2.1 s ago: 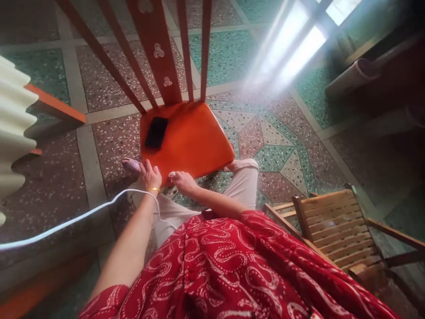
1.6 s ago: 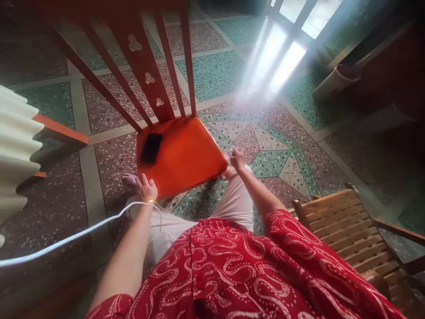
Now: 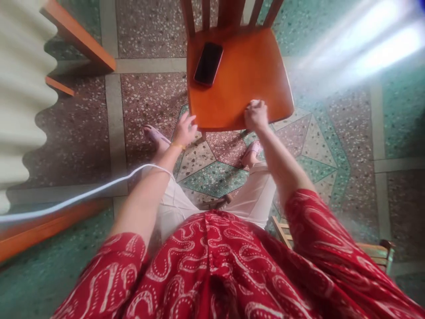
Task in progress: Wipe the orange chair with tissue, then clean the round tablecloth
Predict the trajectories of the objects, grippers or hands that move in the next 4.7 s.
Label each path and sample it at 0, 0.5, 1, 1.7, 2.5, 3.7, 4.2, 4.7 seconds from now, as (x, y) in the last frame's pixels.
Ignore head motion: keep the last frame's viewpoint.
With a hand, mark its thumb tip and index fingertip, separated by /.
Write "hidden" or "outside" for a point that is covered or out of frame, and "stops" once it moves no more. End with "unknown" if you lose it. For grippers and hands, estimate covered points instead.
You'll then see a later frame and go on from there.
orange wooden chair: (238, 75) (246, 77) (244, 75) (237, 82) (221, 107) (217, 101) stops
white wiping tissue: hidden hidden (268, 99) (251, 113) (220, 138) (211, 141) (210, 154) hidden
left hand: (196, 125)/(196, 116) (175, 151)/(178, 147) (193, 124)/(185, 118) (195, 128)/(195, 126) (188, 150)/(180, 137) (195, 133)/(195, 126) stops

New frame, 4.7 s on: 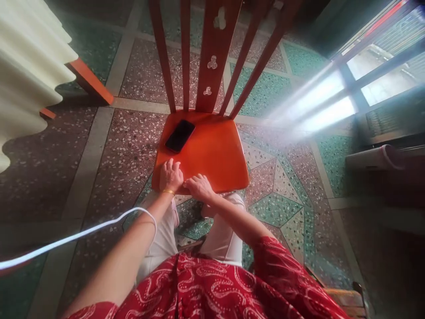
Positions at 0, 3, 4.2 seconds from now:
orange wooden chair: (203, 146) hidden (174, 77)
black smartphone: (180, 136) outside hidden
left hand: (179, 169)/(180, 163) outside unknown

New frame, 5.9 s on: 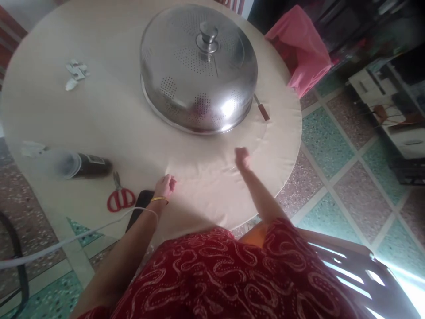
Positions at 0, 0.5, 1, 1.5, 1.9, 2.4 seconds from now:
white wiping tissue: hidden hidden (257, 141) (229, 137) (204, 134) (227, 185)
left hand: (172, 172)/(173, 178) (192, 174)/(195, 176) (189, 170)/(198, 169) stops

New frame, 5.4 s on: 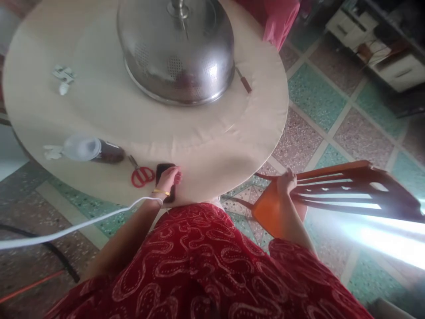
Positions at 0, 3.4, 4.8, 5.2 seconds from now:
white wiping tissue: hidden (164, 137) (120, 129) (97, 114)
black smartphone: (165, 180) (161, 187) stops
plastic cup with dark drink: (93, 149) (96, 152) (3, 143) (10, 126)
left hand: (179, 167)/(181, 168) (106, 171)/(93, 153) outside outside

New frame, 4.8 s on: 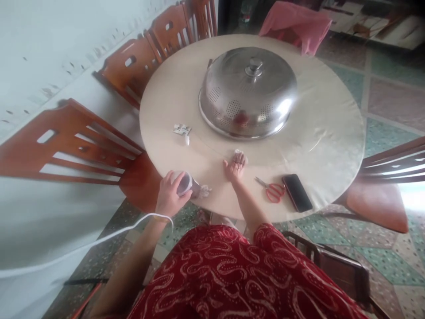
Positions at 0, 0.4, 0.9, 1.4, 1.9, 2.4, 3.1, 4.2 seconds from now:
white wiping tissue: (238, 153) (217, 147) (216, 148) (239, 156) (209, 144) (198, 136) (153, 144) (176, 183)
plastic cup with dark drink: (187, 185) (183, 170) (161, 143) (151, 120) (145, 114) stops
small white wad: (187, 140) (187, 140) (187, 140) (187, 140) (187, 140) (163, 144) (136, 154) (158, 149)
left hand: (188, 189)/(184, 172) (185, 173)/(183, 158) (162, 146)/(159, 131) (153, 125)/(150, 110) (171, 135)/(179, 134) (162, 145)/(164, 143) (137, 155)/(139, 152) (157, 150)/(160, 147)
right hand: (225, 160)/(238, 153) (204, 158)/(213, 149) (202, 156)/(211, 149) (226, 161)/(238, 157) (199, 152)/(208, 145) (188, 143)/(195, 135) (155, 152)/(151, 145) (175, 191)/(171, 188)

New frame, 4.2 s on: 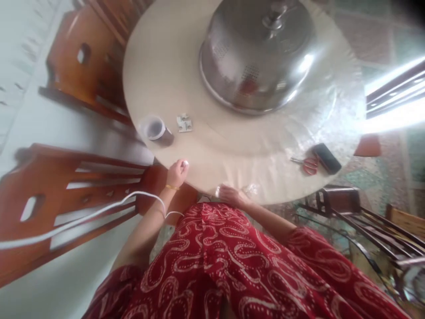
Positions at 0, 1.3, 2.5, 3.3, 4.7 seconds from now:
white wiping tissue: (218, 191) (264, 184) (264, 212) (315, 204) (290, 159)
small white wad: (185, 164) (204, 145) (205, 150) (211, 149) (221, 149)
left hand: (187, 166)/(186, 162) (205, 147)/(204, 143) (206, 153)/(205, 148) (211, 151)/(205, 140) (254, 144)/(261, 145)
right hand: (222, 200)/(216, 198) (261, 195)/(253, 187) (267, 218)/(261, 214) (307, 201)/(305, 193) (290, 169)/(284, 164)

